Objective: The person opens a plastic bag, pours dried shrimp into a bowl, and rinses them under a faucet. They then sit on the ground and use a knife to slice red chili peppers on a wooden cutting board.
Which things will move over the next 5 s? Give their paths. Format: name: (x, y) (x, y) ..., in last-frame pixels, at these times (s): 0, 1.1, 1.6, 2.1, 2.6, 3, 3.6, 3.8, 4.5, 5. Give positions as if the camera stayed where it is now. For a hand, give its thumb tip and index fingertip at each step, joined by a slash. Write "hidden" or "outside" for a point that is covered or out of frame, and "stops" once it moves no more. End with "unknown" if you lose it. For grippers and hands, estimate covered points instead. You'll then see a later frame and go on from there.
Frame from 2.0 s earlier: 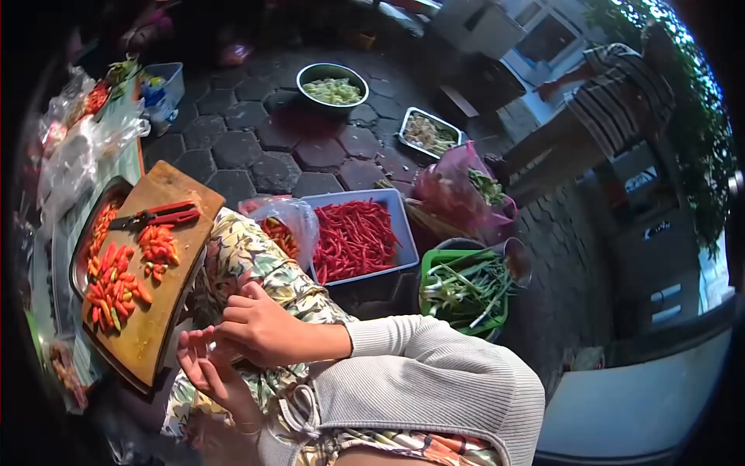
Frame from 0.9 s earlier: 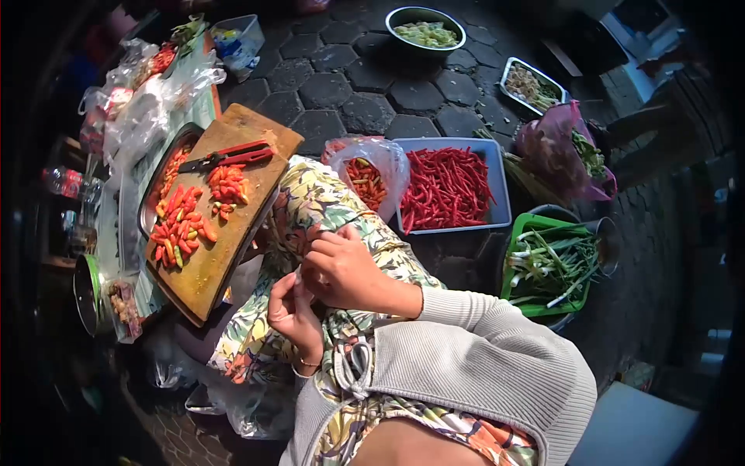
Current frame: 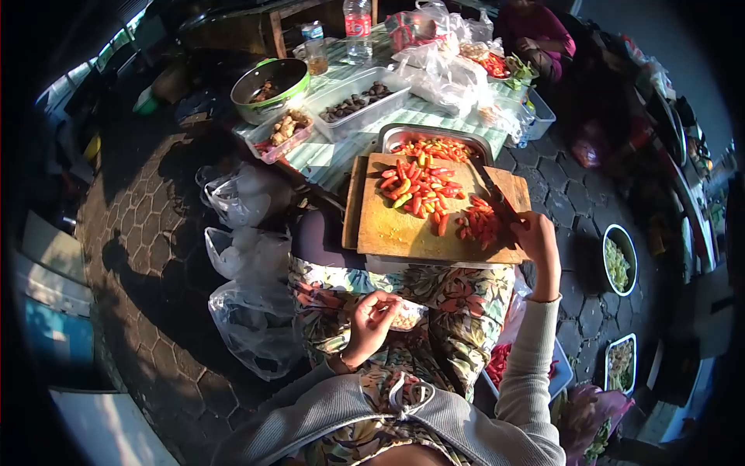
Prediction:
small clear plastic bag of dried shrimp: (403, 315) (409, 316) (412, 324) (412, 325) (428, 311) (418, 296) (404, 306) (372, 296) (296, 277) (268, 219)
knife with red and black handle: (496, 195) (641, 417) (635, 426) (578, 386) (609, 403) (642, 420) (644, 415) (659, 416) (663, 424) hidden
left hand: (398, 305)/(398, 302) (405, 293)/(408, 294) (413, 302)/(412, 303) (422, 305)/(419, 283) (437, 285)/(436, 262) (421, 268)/(427, 259) (402, 263)/(417, 256) (369, 259)/(385, 263) (281, 258)/(286, 247) (263, 225)/(259, 226)
right hand: (515, 225)/(519, 217) (623, 434)/(623, 428) (616, 441)/(616, 436) (561, 393)/(559, 390) (602, 414)/(604, 408) (628, 431)/(629, 424) (638, 425)/(639, 417) (642, 427)/(645, 420) (657, 379)/(665, 370) (554, 283)/(556, 272)

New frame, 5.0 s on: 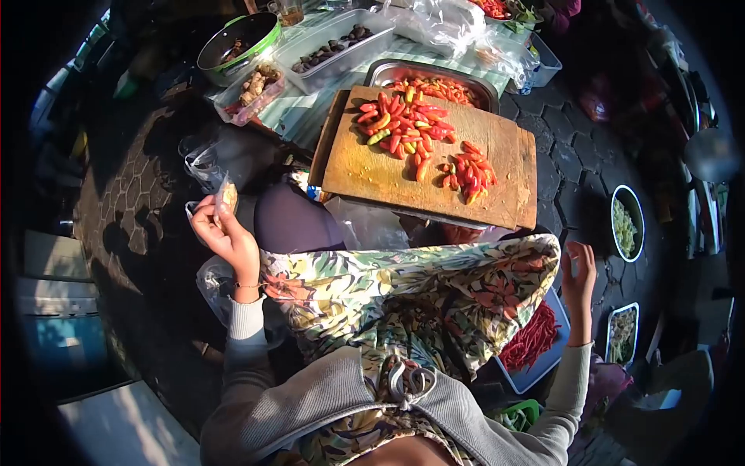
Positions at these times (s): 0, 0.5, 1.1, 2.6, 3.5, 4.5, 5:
small clear plastic bag of dried shrimp: (228, 196) (273, 169) (268, 197) hidden hidden hidden hidden
left hand: (222, 205)/(219, 206) (261, 175)/(257, 171) (264, 194)/(262, 196) unknown
right hand: (570, 257)/(573, 245) (533, 239)/(534, 226) (531, 282)/(530, 275) unknown

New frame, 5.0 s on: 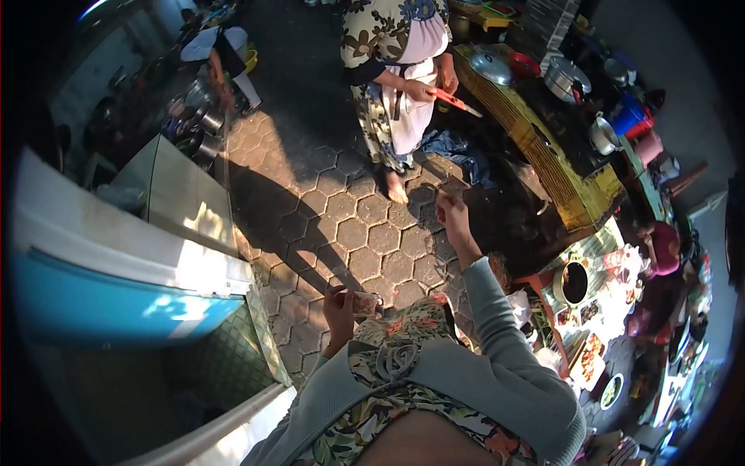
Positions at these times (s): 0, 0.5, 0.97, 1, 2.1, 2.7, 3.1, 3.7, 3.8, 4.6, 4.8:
small clear plastic bag of dried shrimp: (364, 304) (406, 290) (420, 307) (417, 312) outside outside outside outside outside hidden hidden
knife with red handle: (454, 101) (553, 180) (606, 334) (597, 357) outside hidden hidden hidden hidden hidden hidden
left hand: (350, 291)/(348, 289) (396, 278)/(398, 275) (422, 294)/(425, 284) (420, 298)/(423, 289) outside outside outside outside outside unknown
right hand: (438, 197)/(437, 198) (524, 199)/(518, 199) (558, 310)/(560, 300) (552, 323)/(554, 314) outside outside outside unknown

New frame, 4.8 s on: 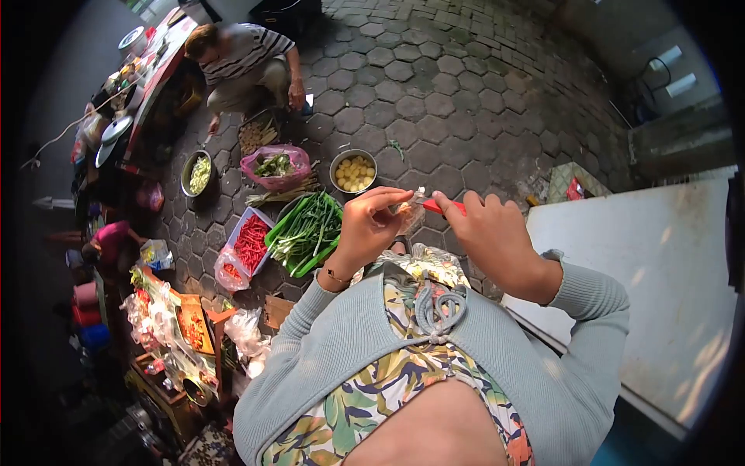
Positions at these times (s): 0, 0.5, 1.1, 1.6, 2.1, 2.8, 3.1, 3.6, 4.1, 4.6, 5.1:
small clear plastic bag of dried shrimp: (410, 214) (365, 194) (362, 304) (297, 423) (255, 442) (190, 387) (193, 377) (175, 373) (162, 377) (251, 445) outside
knife with red handle: (430, 204) (387, 168) (362, 279) (282, 406) (223, 341) (189, 304) (195, 303) (186, 312) (186, 312) hidden hidden
left hand: (399, 217)/(410, 194) (360, 209)/(356, 187) (365, 317)/(350, 307) (304, 427)/(290, 426) (267, 445)/(255, 449) (193, 392)/(188, 395) (194, 381)/(190, 385) (178, 377)/(173, 381) (173, 383)/(166, 386) (263, 439)/(265, 458) outside
right hand: (472, 227)/(445, 198) (440, 160)/(393, 156) (392, 240)/(355, 266) (293, 368)/(274, 395) (232, 334)/(235, 332) (196, 303)/(196, 301) (201, 300)/(202, 297) (187, 328)/(188, 327) (164, 378)/(163, 384) (238, 441)/(238, 447) outside

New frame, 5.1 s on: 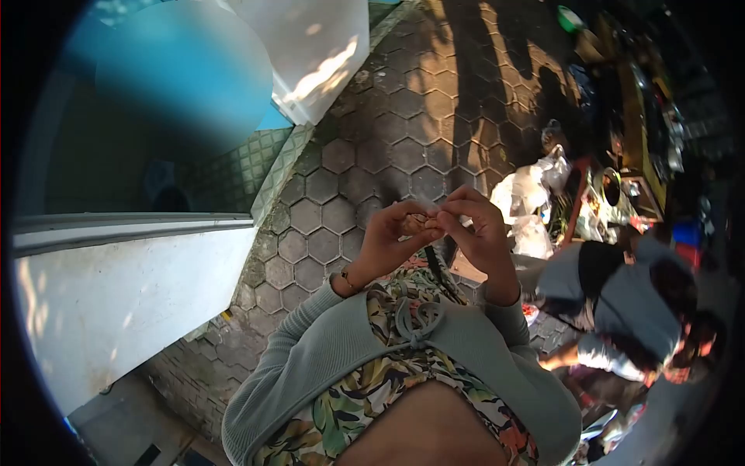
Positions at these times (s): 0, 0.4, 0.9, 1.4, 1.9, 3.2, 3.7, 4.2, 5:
small clear plastic bag of dried shrimp: (421, 221) (431, 70) outside outside outside outside outside outside outside
left hand: (435, 237)/(434, 213) (445, 82)/(441, 73) (477, 2)/outside outside outside outside outside outside outside
right hand: (439, 219)/(435, 210) (444, 68)/(440, 59) outside outside outside outside outside (550, 1)/(551, 5) (549, 19)/(544, 19)

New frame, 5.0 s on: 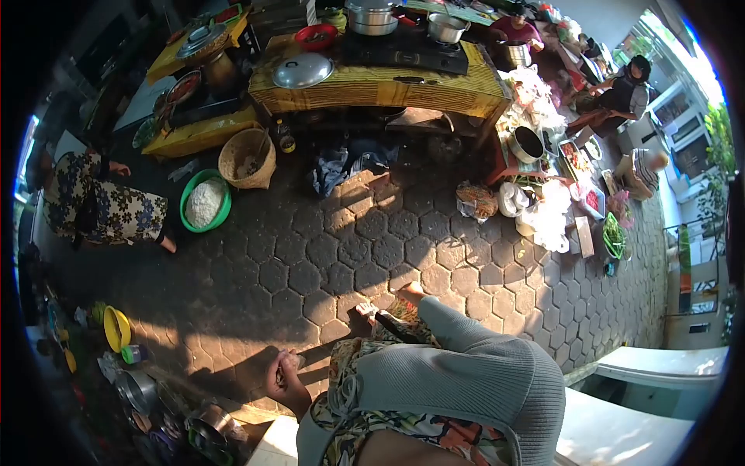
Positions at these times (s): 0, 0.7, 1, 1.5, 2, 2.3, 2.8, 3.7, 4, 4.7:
small clear plastic bag of dried shrimp: (289, 367) (261, 392) (267, 414) (242, 425) outside outside (138, 448) (96, 407) (86, 396) (67, 357)
left hand: (281, 359)/(280, 351) (259, 388)/(255, 382) (263, 407)/(259, 402) (236, 417)/(232, 415) outside outside (133, 443)/(133, 443) (94, 402)/(94, 403) (85, 395)/(86, 396) (66, 354)/(66, 354)
right hand: (396, 290)/(402, 297) (387, 282)/(393, 285) (378, 252)/(382, 248) (346, 263)/(349, 267) (270, 323)/(273, 322) (268, 312)/(274, 310) (171, 352)/(169, 351) (124, 331)/(123, 332) (90, 348)/(90, 347) (120, 308)/(123, 304)

